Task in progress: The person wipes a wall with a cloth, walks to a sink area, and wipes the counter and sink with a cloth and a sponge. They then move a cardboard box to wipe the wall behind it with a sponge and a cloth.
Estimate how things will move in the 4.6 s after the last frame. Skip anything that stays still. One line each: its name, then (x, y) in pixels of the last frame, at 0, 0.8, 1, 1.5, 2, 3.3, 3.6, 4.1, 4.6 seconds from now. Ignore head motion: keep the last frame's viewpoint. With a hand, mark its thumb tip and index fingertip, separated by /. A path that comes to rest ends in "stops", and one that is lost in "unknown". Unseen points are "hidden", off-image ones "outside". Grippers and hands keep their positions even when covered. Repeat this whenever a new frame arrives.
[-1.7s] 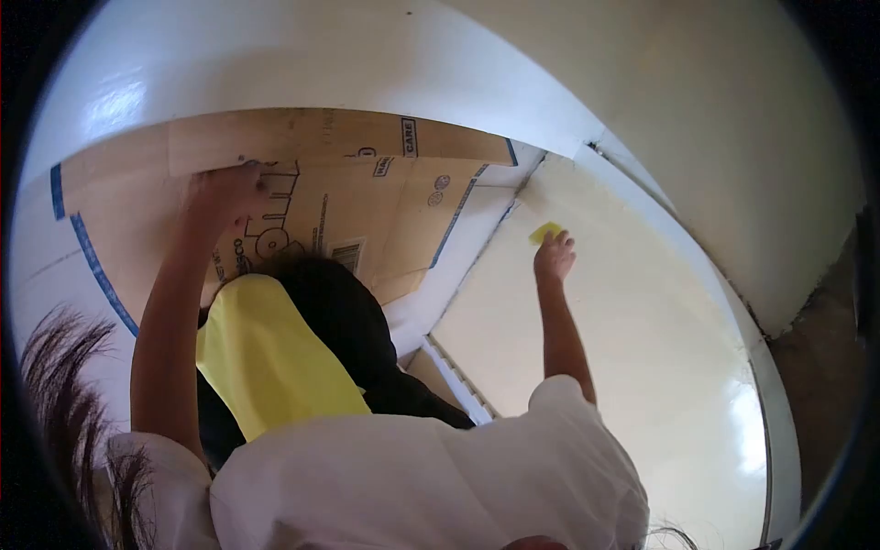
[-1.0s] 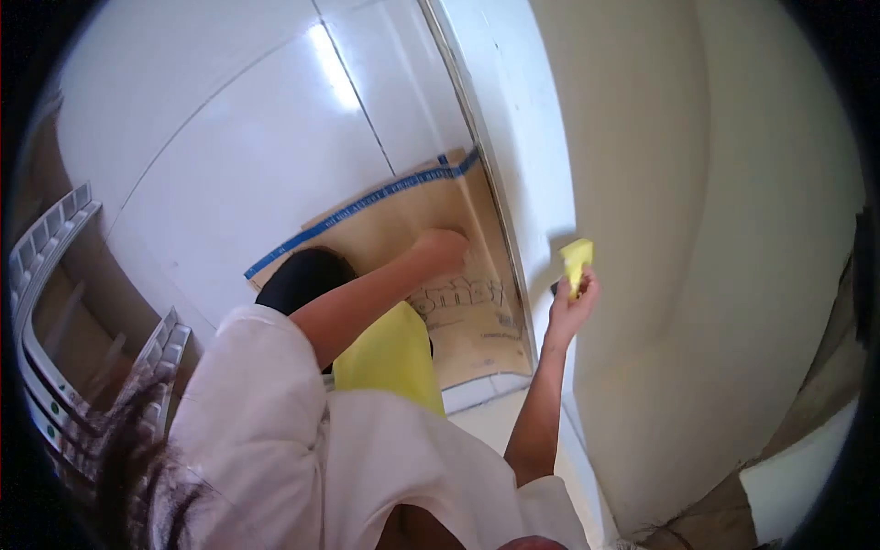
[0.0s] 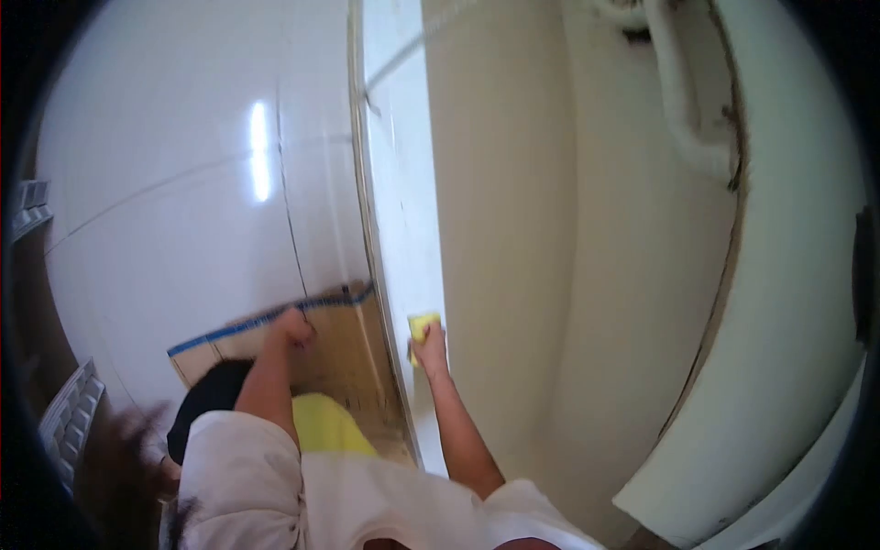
flattened brown cardboard box: (314, 378) (314, 378) (314, 378) (314, 378) (308, 371) (312, 372) (301, 380) (299, 401) (296, 398)
left hand: (312, 332)/(308, 335) (309, 334)/(308, 338) (304, 334)/(301, 331) (231, 338)/(228, 320) (242, 353)/(235, 334) (244, 369)/(244, 360) (241, 342)/(240, 329) (244, 338)/(242, 321) (252, 344)/(246, 321)
right hand: (411, 336)/(426, 326) (411, 335)/(426, 324) (414, 331)/(427, 319) (416, 331)/(422, 315) (416, 330)/(425, 315) (389, 343)/(425, 320) (390, 345)/(430, 316) (394, 345)/(437, 312) (395, 342)/(425, 319)

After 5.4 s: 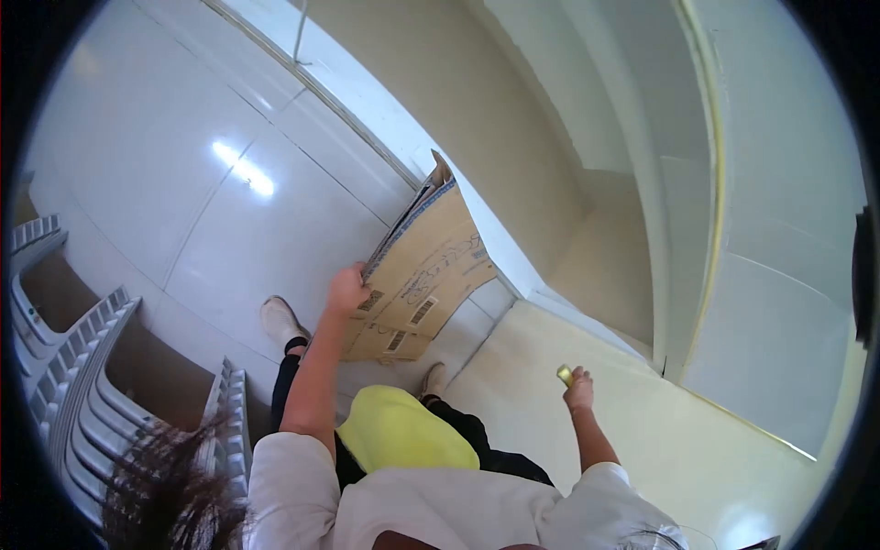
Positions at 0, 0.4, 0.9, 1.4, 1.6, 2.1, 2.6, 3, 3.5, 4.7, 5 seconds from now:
yellow and green sponge: (565, 375) (589, 412) (521, 255) (446, 166) (410, 147) (525, 202) (541, 209) (353, 118) (506, 232) (537, 255) (428, 241)
flattened brown cardboard box: (417, 278) (355, 224) (297, 227) (294, 231) (293, 234) (256, 237) (232, 256) (221, 264) (199, 280) (65, 183) hidden
left hand: (372, 285)/(365, 266) (245, 254)/(239, 226) (207, 316)/(188, 304) (331, 308)/(315, 303) (335, 306)/(320, 301) (338, 299)/(324, 296) (332, 299)/(319, 297) (324, 300)/(310, 300) (287, 325)/(274, 327) unknown
right hand: (571, 391)/(576, 376) (591, 411)/(597, 400) (520, 258)/(525, 256) (437, 181)/(436, 179) (429, 162)/(428, 146) (520, 202)/(525, 203) (533, 202)/(534, 202) (372, 125)/(370, 113) (498, 214)/(500, 218) (541, 260)/(535, 248) (445, 256)/(443, 239)

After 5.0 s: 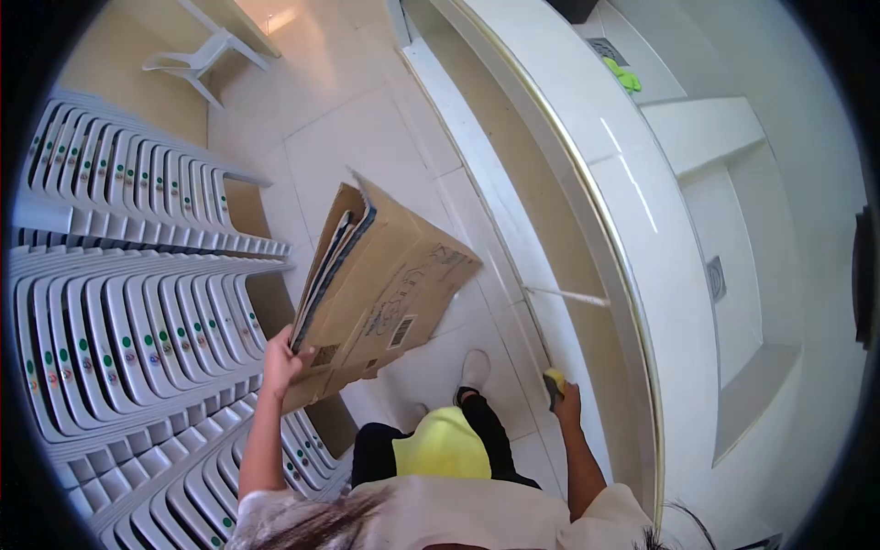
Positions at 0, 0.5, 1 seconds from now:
yellow and green sponge: (554, 385) (474, 408) (462, 358)
flattened brown cardboard box: (382, 291) (385, 292) (403, 283)
left hand: (310, 345)/(305, 332) (330, 269)/(335, 257) (356, 245)/(356, 224)
right hand: (562, 395)/(563, 385) (474, 414)/(486, 407) (461, 364)/(466, 361)

